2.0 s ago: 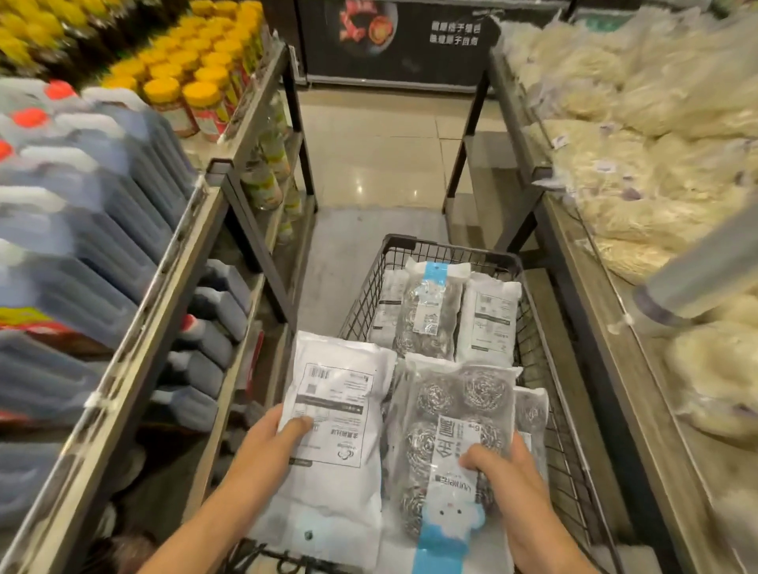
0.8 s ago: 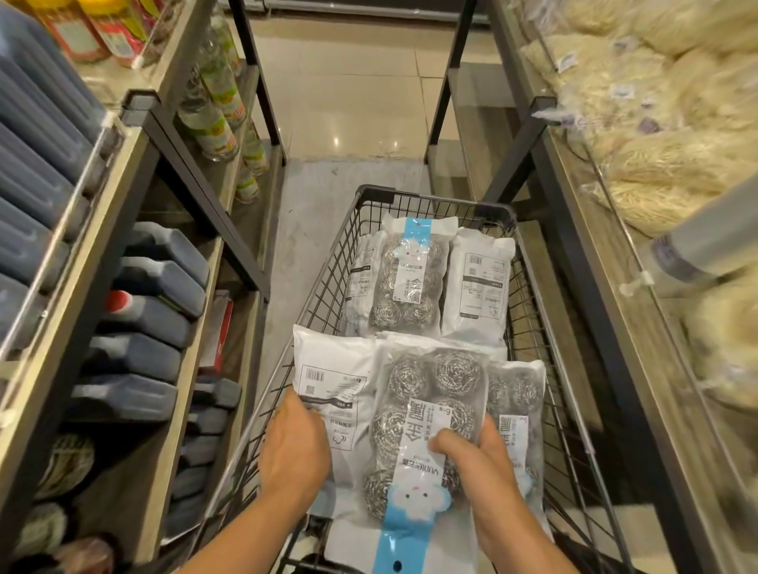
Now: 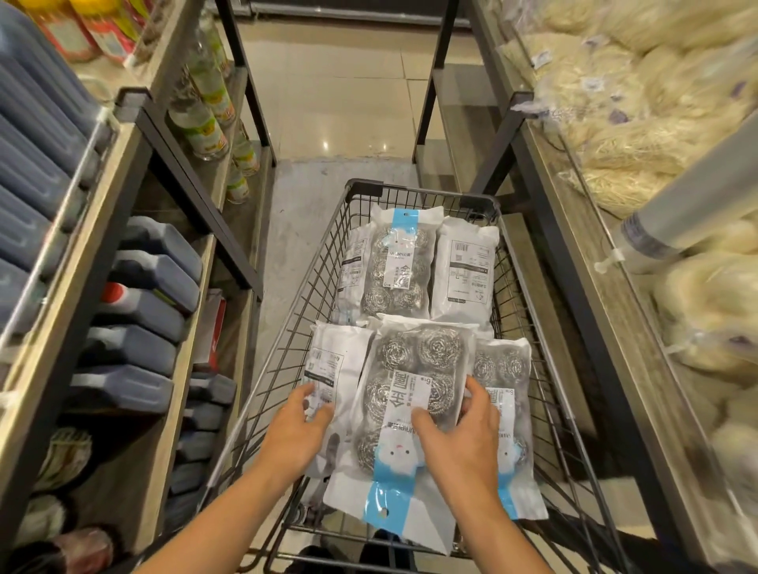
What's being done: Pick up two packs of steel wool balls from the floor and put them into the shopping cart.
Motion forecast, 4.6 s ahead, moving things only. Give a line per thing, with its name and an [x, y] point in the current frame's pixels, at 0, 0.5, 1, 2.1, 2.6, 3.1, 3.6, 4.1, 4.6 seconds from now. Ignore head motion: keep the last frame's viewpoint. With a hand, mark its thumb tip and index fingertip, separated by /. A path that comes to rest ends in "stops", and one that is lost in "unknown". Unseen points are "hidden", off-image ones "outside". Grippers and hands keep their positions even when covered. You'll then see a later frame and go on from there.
white steel wool pack, label side up: [330, 388] [320, 399] stops
left hand: [331, 402]/[315, 381] [289, 460]/[287, 429] outside unknown
right hand: [414, 409]/[464, 373] [455, 491]/[461, 475] outside unknown

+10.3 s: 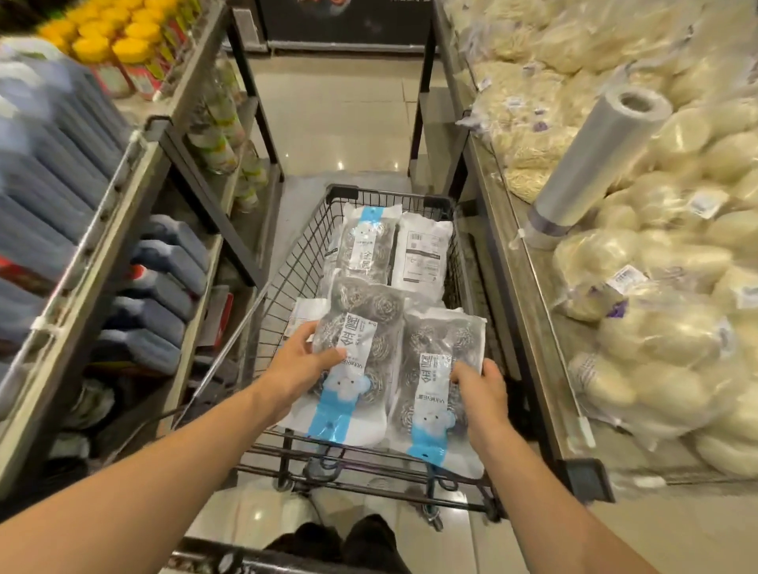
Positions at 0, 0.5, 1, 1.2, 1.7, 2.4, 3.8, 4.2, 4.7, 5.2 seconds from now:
clear and blue steel wool pack: [436, 388] [432, 375] [441, 370] stops
left hand: [342, 357]/[337, 335] [349, 365]/[315, 333] [330, 381]/[312, 351] [273, 421]/[279, 396] outside unknown
right hand: [450, 370]/[455, 360] [431, 387]/[467, 368] [416, 385]/[411, 386] [385, 384]/[379, 385] outside/[126, 569] unknown

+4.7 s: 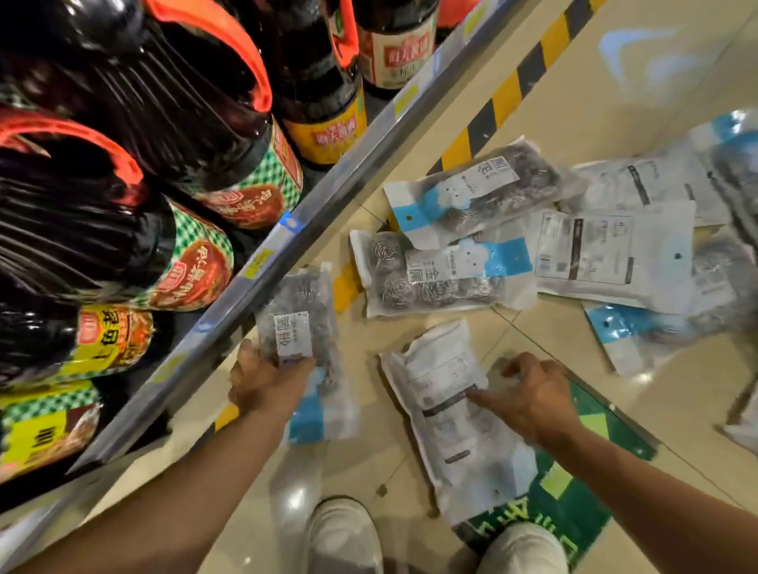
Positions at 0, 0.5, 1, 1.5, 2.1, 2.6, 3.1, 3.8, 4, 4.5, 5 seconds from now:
clear and blue steel wool pack: [304, 352] [316, 393] hidden hidden hidden hidden hidden hidden hidden hidden hidden
white steel wool pack, label side up: [456, 414] [445, 434] hidden hidden hidden hidden hidden hidden hidden hidden hidden
left hand: [321, 355]/[262, 345] [325, 407]/[301, 378] unknown
right hand: [462, 391]/[500, 372] [432, 428]/[446, 416] unknown

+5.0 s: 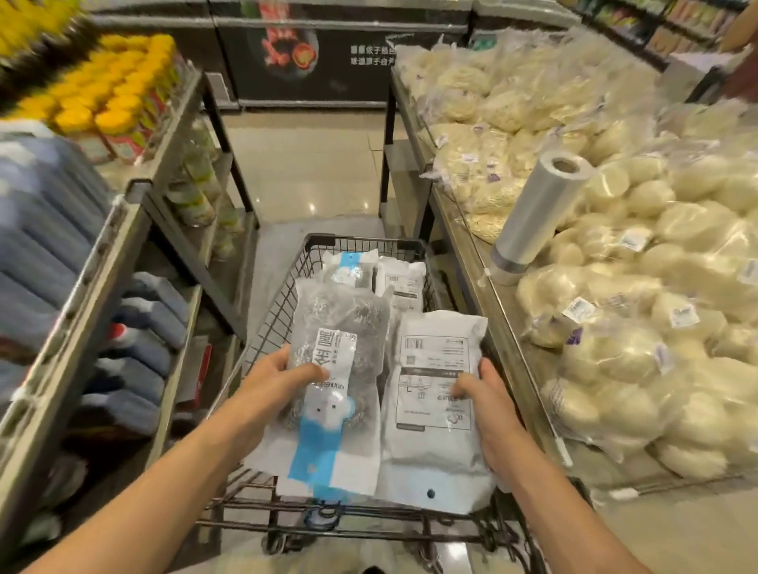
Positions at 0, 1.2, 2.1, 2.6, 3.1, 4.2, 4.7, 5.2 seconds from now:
clear and blue steel wool pack: [332, 385] [344, 417] [347, 388] stops
left hand: [324, 377]/[326, 363] [335, 423]/[296, 391] outside unknown
right hand: [453, 396]/[450, 366] [421, 418]/[423, 411] outside unknown

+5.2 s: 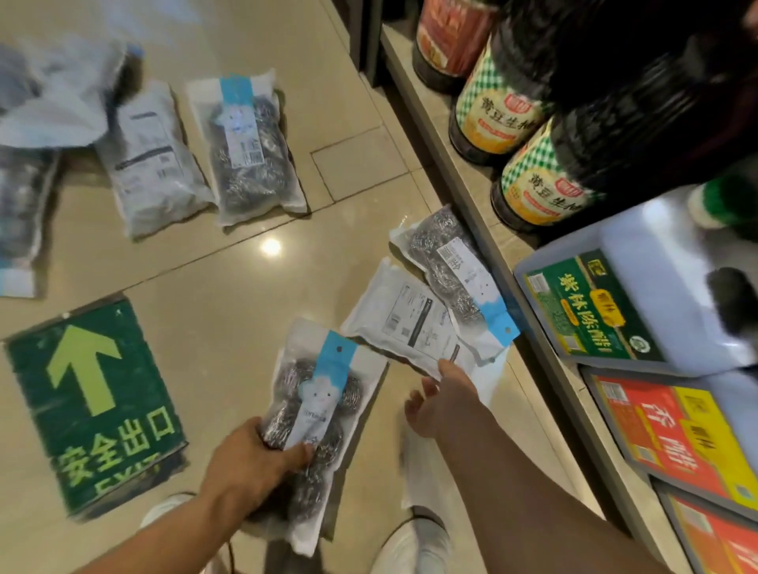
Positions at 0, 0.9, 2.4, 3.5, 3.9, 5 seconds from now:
clear and blue steel wool pack: [311, 420] outside hidden hidden hidden hidden
white steel wool pack, label side up: [420, 329] [463, 536] hidden hidden hidden hidden
left hand: [317, 450]/[287, 443] outside unknown
right hand: [433, 352]/[421, 367] [448, 559]/[504, 537] unknown

